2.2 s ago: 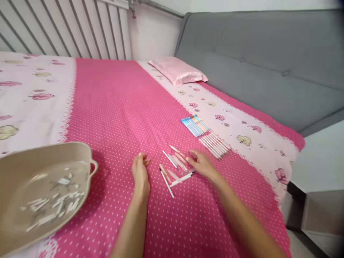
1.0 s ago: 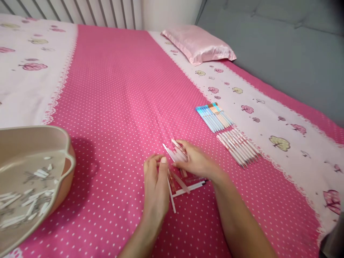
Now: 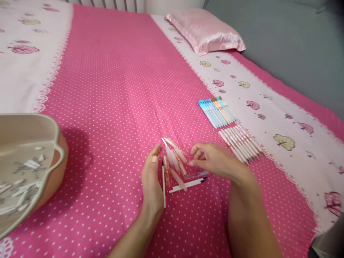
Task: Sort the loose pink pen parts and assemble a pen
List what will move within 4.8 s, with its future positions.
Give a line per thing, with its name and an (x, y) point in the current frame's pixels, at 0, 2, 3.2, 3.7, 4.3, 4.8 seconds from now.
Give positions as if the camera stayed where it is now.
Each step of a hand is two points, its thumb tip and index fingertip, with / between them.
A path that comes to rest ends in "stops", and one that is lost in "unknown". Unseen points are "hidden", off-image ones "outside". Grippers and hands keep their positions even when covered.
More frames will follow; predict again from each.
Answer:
white pen refill: (164, 186) (168, 182) (168, 179) (178, 187) (175, 186) (175, 186)
white pen refill: (186, 186) (186, 186) (186, 186) (178, 151) (176, 154) (176, 154)
white pen refill: (167, 147) (167, 147) (167, 147) (175, 146) (173, 148) (171, 149)
translucent pink pen grip: hidden (189, 168) (189, 168) (187, 170) (186, 171) (184, 172)
translucent pink pen grip: hidden (170, 164) (164, 162) (171, 161) (168, 157) (168, 157)
pink patterned pen barrel: (167, 172) (174, 178) (174, 178) (181, 180) (179, 179) (178, 177)
pink patterned pen barrel: (196, 176) (191, 155) (192, 152) (184, 153) stops
left hand: (154, 155)/(159, 145) (163, 157)/(169, 147) (156, 158)/(163, 149) (162, 158)/(169, 150) (157, 157)/(167, 150) (158, 158)/(168, 152)
right hand: (191, 164)/(193, 160) (188, 150)/(186, 144) (200, 149)/(201, 146) (191, 148)/(187, 142) (178, 165)/(178, 163) (200, 156)/(199, 152)

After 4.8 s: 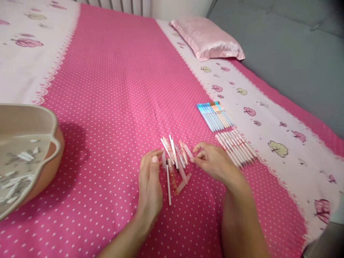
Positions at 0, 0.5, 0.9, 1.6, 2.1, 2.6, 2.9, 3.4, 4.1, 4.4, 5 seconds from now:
white pen refill: (169, 185) (169, 185) (169, 185) (169, 185) (169, 185) (169, 176) (170, 177) (169, 184) (162, 160) (162, 161) (163, 165)
white pen refill: (173, 152) (173, 152) (173, 152) (171, 159) (171, 161) (171, 161) (171, 161) (171, 161) (172, 163) (172, 164) (185, 155)
translucent pink pen grip: (181, 171) (181, 171) (181, 171) (181, 171) (181, 171) (181, 177) (190, 154) (184, 154) stops
left hand: (154, 156)/(164, 152) (159, 156)/(169, 153) (159, 157)/(168, 150) (157, 156)/(166, 149) (162, 155)/(166, 154) (170, 186)/(165, 199) (169, 189)/(165, 201) (161, 203)/(157, 207) (163, 173)/(160, 177) (165, 172)/(162, 176) (163, 162)/(161, 162)
right hand: (196, 158)/(195, 154) (183, 153)/(178, 145) (184, 144)/(180, 137) (169, 135)/(161, 130) (183, 150)/(182, 144) (190, 179)/(191, 179) (192, 163)/(194, 160) (185, 164)/(188, 159) (172, 178)/(176, 172) (174, 176)/(176, 168) (188, 173)/(186, 165)

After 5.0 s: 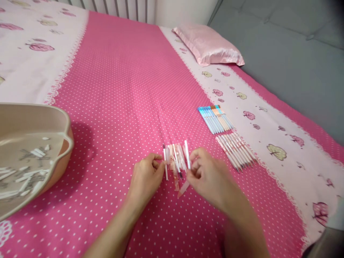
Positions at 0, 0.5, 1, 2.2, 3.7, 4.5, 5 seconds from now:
white pen refill: (187, 155) (188, 159) (186, 160) (178, 162) stops
translucent pink pen grip: (184, 188) (184, 188) (184, 188) (187, 154) (180, 154) stops
left hand: (165, 161)/(164, 161) (169, 162)/(167, 158) (168, 161)/(166, 168) (157, 157)/(162, 157) (162, 159)/(162, 158) (162, 158)/(161, 158) (163, 155)/(161, 157)
right hand: (189, 172)/(188, 164) (191, 155)/(185, 148) (188, 155)/(183, 148) (188, 148)/(188, 145) (188, 150)/(185, 146) (184, 152)/(182, 151) (178, 158)/(180, 156)

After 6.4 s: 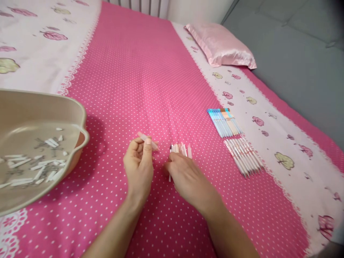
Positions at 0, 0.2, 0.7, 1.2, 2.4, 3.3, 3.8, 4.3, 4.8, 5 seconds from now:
white pen refill: (170, 168) (167, 172) (218, 134) (214, 135) (172, 141) (162, 143) (160, 142) (174, 144) (195, 154) (195, 153)
translucent pink pen grip: (148, 141) (149, 142) (169, 149) (177, 150) (170, 152) (165, 158) (163, 157) (172, 158) (189, 167) (188, 166)
pink patterned pen barrel: (178, 154) (178, 154) (178, 154) (178, 154) (178, 154) (178, 154) (176, 154) (199, 134) (219, 125) (215, 126)
left hand: (151, 139)/(154, 142) (153, 140)/(153, 140) (173, 153)/(174, 145) (177, 155)/(180, 148) (175, 153)/(175, 148) (168, 150)/(168, 161) (166, 149)/(167, 158) (177, 155)/(179, 155) (195, 168)/(195, 165) (195, 167)/(195, 165)
right hand: (177, 170)/(172, 180) (173, 167)/(173, 180) (229, 130)/(234, 120) (227, 131)/(231, 119) (203, 138)/(208, 115) (192, 150)/(190, 140) (180, 163)/(181, 158) (200, 145)/(197, 132) (215, 135)/(211, 129) (210, 137)/(208, 132)

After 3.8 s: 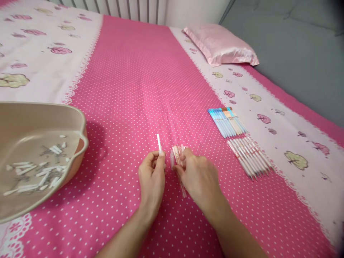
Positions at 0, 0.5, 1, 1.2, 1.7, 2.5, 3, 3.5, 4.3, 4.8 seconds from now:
white pen refill: (159, 145) (172, 147) (195, 156) (194, 155) (191, 156) (190, 156) (190, 156) hidden hidden hidden
translucent pink pen grip: (162, 161) (171, 161) (188, 170) (188, 169) (188, 166) (187, 164) (188, 164) (190, 176) (193, 180) (192, 180)
pink patterned pen barrel: (177, 156) (199, 136) (221, 125) (217, 126) (204, 133) (198, 136) (198, 137) (199, 138) (199, 142) (198, 142)
left hand: (164, 152)/(167, 161) (176, 158)/(177, 158) (194, 171)/(195, 168) (194, 170)/(195, 168) (193, 168)/(194, 164) (191, 167)/(194, 162) (193, 166)/(196, 162) (194, 166)/(201, 166) (197, 170)/(203, 171) (196, 170)/(203, 172)
right hand: (181, 165)/(182, 160) (197, 146)/(196, 133) (212, 136)/(209, 129) (207, 138)/(206, 133) (197, 145)/(197, 139) (192, 150)/(191, 144) (191, 151)/(190, 144) (193, 152)/(189, 144) (191, 158)/(197, 157) (200, 151)/(193, 133)

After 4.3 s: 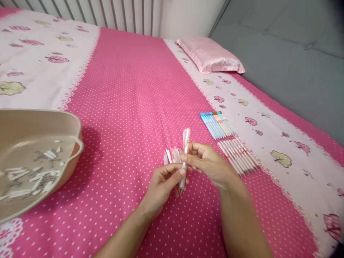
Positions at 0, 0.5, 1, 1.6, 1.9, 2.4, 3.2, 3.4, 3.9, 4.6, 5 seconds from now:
right hand: (179, 158)/(186, 157) (187, 151)/(183, 135) (185, 152)/(181, 137) (183, 153)/(181, 138) (190, 149)/(181, 135) (185, 154)/(182, 140) (187, 155)/(179, 139) (185, 158)/(180, 140) (186, 156)/(177, 141) (180, 159)/(177, 143) (186, 157)/(175, 141)

